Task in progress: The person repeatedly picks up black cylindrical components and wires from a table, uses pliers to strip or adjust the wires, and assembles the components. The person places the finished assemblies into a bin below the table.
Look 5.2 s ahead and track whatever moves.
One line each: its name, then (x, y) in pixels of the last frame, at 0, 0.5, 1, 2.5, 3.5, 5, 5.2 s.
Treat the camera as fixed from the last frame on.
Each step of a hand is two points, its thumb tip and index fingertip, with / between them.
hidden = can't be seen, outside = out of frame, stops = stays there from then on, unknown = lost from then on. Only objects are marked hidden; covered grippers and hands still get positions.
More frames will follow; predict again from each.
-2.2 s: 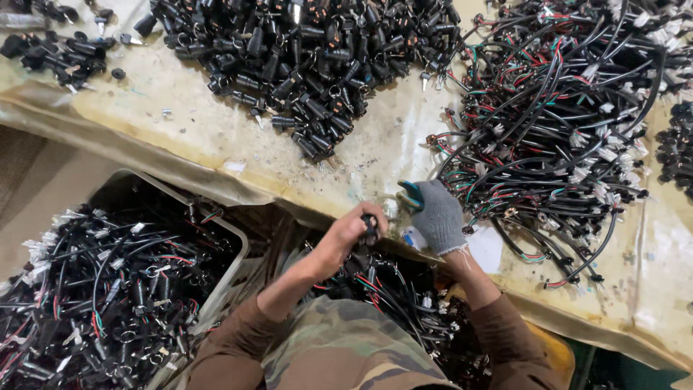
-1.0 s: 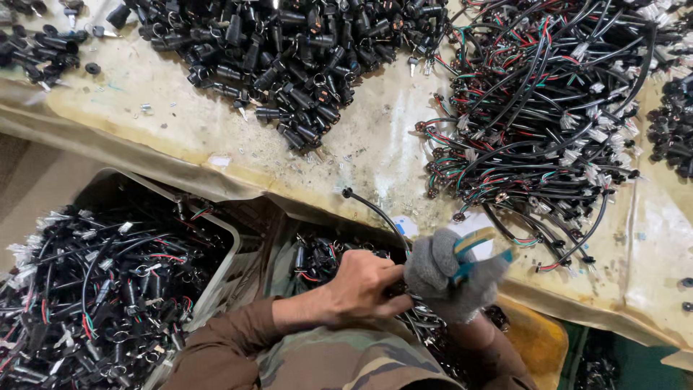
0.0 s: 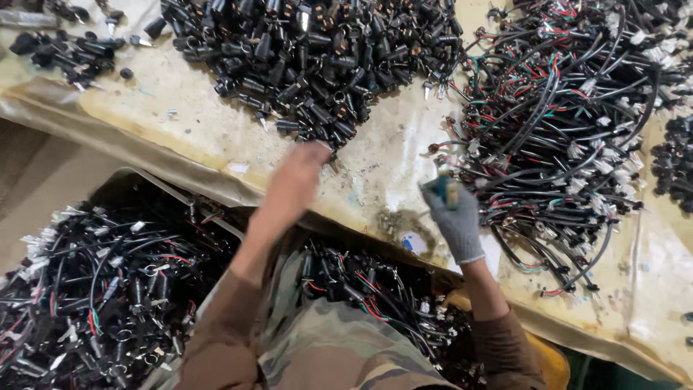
teal and yellow handled pliers: (446, 188) (415, 204) (570, 235) (427, 187) (477, 271) (451, 217) (458, 210)
black cylindrical component: hidden (336, 193) (371, 252) (354, 238) (393, 317) hidden hidden
black cable with colored wires: hidden hidden (555, 182) (418, 156) (386, 255) hidden hidden
left hand: (312, 176)/(329, 154) (362, 202)/(350, 183) (375, 242)/(383, 252) (373, 240)/(375, 238) (402, 330)/(402, 310) (456, 56)/(455, 51) (445, 72)/(442, 65)
right hand: (426, 191)/(430, 191) (410, 212)/(420, 203) (507, 222)/(513, 223) (410, 201)/(420, 190) (489, 286)/(453, 297) (452, 210)/(458, 196) (457, 205)/(463, 194)

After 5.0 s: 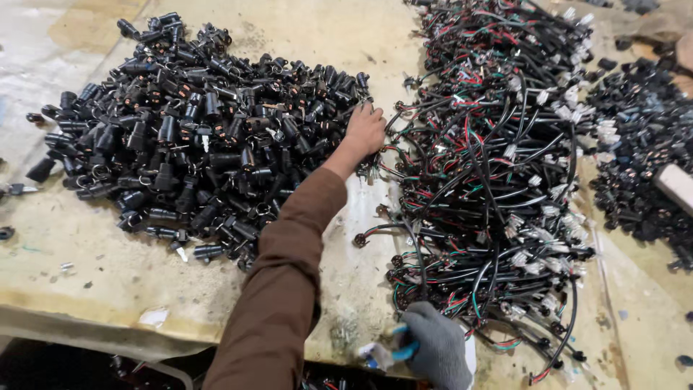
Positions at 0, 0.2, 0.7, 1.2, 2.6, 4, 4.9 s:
teal and yellow handled pliers: (402, 343) (410, 325) (401, 341) (375, 324) outside (388, 293) (355, 341)
black cylindrical component: hidden hidden hidden (330, 225) outside hidden hidden
black cable with colored wires: hidden hidden hidden hidden (324, 382) outside hidden
left hand: (381, 131)/(379, 125) (372, 152)/(368, 144) (357, 243)/(354, 229) (327, 246)/(330, 244) outside outside (327, 339)/(315, 314)
right hand: (402, 332)/(404, 316) (408, 318)/(411, 305) (389, 337)/(399, 325) (370, 333)/(374, 317) outside (369, 294)/(380, 281) (358, 344)/(352, 327)

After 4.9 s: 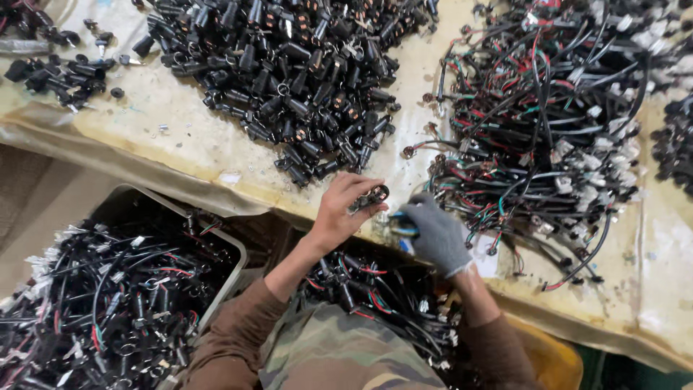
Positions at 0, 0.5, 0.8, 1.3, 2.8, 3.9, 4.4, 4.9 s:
teal and yellow handled pliers: (402, 224) (399, 209) (405, 206) (413, 293) (519, 165) (406, 211) (434, 290) (511, 300)
black cylindrical component: (370, 197) (377, 250) (370, 266) (384, 287) hidden hidden hidden hidden
black cylindrical component: hidden hidden hidden hidden hidden (370, 255) (389, 283) (407, 315)
black cable with colored wires: hidden hidden hidden hidden hidden (432, 166) (425, 210) (415, 270)
left hand: (384, 208)/(378, 182) (388, 267)/(384, 244) (377, 261)/(384, 261) (394, 306)/(395, 292) (361, 252)/(367, 237) (392, 269)/(383, 244) (399, 303)/(399, 282) (418, 322)/(410, 306)
right hand: (404, 227)/(402, 212) (406, 213)/(399, 199) (405, 209)/(410, 200) (408, 302)/(403, 282) (489, 165)/(498, 162) (408, 218)/(412, 204) (415, 285)/(418, 272) (483, 308)/(463, 306)

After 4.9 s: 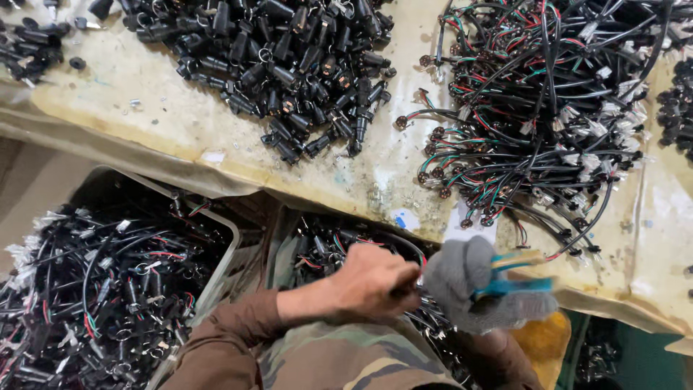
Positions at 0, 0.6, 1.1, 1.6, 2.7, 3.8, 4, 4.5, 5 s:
teal and yellow handled pliers: (509, 275) (467, 162) (530, 165) (388, 198) (476, 268) (496, 280) (490, 278) (415, 106) (407, 175)
black cylindrical component: (402, 290) (343, 303) hidden hidden hidden hidden hidden hidden hidden
black cable with colored wires: (409, 246) (411, 298) hidden hidden hidden hidden hidden hidden hidden
black cylindrical component: hidden hidden (351, 156) (368, 203) (389, 246) (401, 302) (396, 301) hidden hidden
black cable with colored wires: hidden hidden hidden hidden (448, 204) (428, 239) (431, 245) (402, 296) (448, 316)
left hand: (413, 297)/(405, 282) (365, 319)/(379, 310) (338, 177)/(360, 159) (386, 206)/(375, 186) (399, 266)/(402, 248) (410, 307)/(403, 291) (417, 311)/(411, 296) (350, 301)/(385, 287) (399, 292)/(418, 285)
right hand: (481, 284)/(460, 282) (440, 161)/(449, 163) (481, 155)/(480, 153) (389, 207)/(388, 180) (422, 256)/(430, 242) (485, 296)/(459, 290) (474, 282)/(449, 293) (397, 127)/(408, 115) (399, 169)/(406, 165)

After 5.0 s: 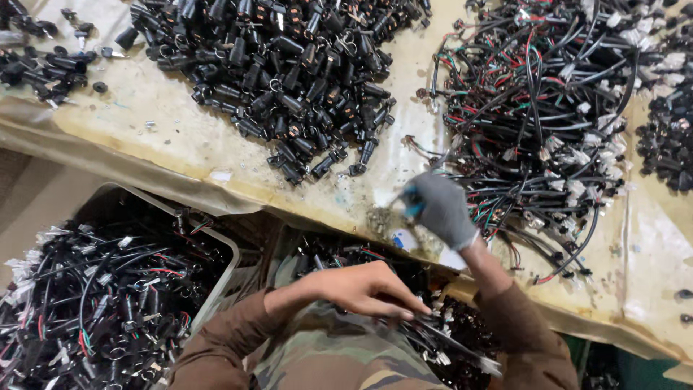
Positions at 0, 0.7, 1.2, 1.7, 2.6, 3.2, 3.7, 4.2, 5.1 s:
teal and yellow handled pliers: (410, 203) (392, 220) (399, 230) (416, 277) (469, 268) (422, 163) (401, 214) (481, 283) (426, 266)
black cylindrical component: (322, 167) (318, 172) (369, 226) (384, 285) (399, 295) hidden hidden hidden hidden
black cable with colored wires: hidden hidden (445, 181) (375, 225) (394, 232) hidden hidden hidden hidden
black cylindrical component: hidden hidden hidden hidden hidden (360, 200) (382, 186) (381, 244) (385, 271)
black cable with colored wires: hidden hidden hidden hidden hidden hidden hidden (421, 189) (413, 212)
left hand: (402, 316)/(420, 310) (336, 181)/(328, 166) (371, 219)/(386, 213) (392, 296)/(390, 279) (405, 316)/(407, 299) (373, 208)/(372, 198) (382, 190)/(388, 176) (384, 237)/(391, 246) (394, 293)/(391, 273)
right hand: (403, 197)/(410, 194) (388, 230)/(396, 211) (397, 231)/(403, 219) (395, 281)/(398, 262) (456, 269)/(443, 281) (399, 172)/(404, 170) (401, 222)/(406, 209) (423, 265)/(438, 252) (395, 270)/(405, 258)

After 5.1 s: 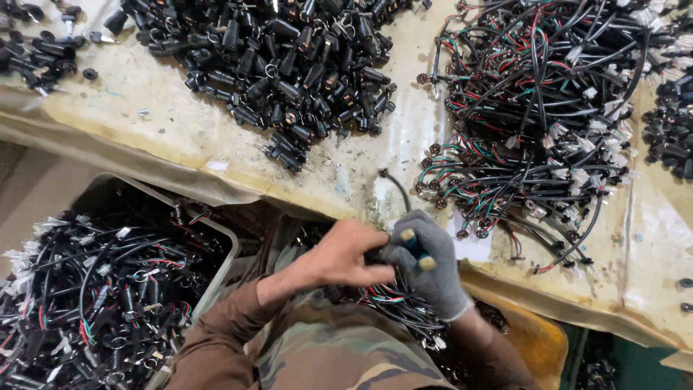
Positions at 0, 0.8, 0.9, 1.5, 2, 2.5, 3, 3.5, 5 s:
teal and yellow handled pliers: (417, 249) (525, 208) (518, 148) (414, 184) (395, 200) (442, 241) (411, 239) (492, 261) (394, 189)
black cable with colored wires: (404, 195) (416, 275) (400, 317) hidden hidden hidden hidden hidden hidden
black cylindrical component: hidden hidden hidden hidden (369, 172) (379, 224) (372, 245) (401, 302) hidden
black cable with colored wires: hidden hidden hidden hidden hidden (446, 162) (412, 194) (434, 226) hidden
left hand: (386, 277)/(382, 258) (366, 318)/(375, 308) (353, 314)/(371, 302) (381, 106)/(375, 96) (376, 180)/(377, 166) (387, 227)/(394, 228) (385, 267)/(377, 247) (410, 313)/(403, 293) (366, 144)/(356, 126)
right hand: (386, 254)/(395, 241) (494, 196)/(473, 213) (483, 147)/(491, 157) (419, 186)/(418, 177) (401, 207)/(403, 193) (413, 238)/(427, 228) (384, 241)/(395, 229) (526, 279)/(465, 280) (404, 193)/(402, 183)

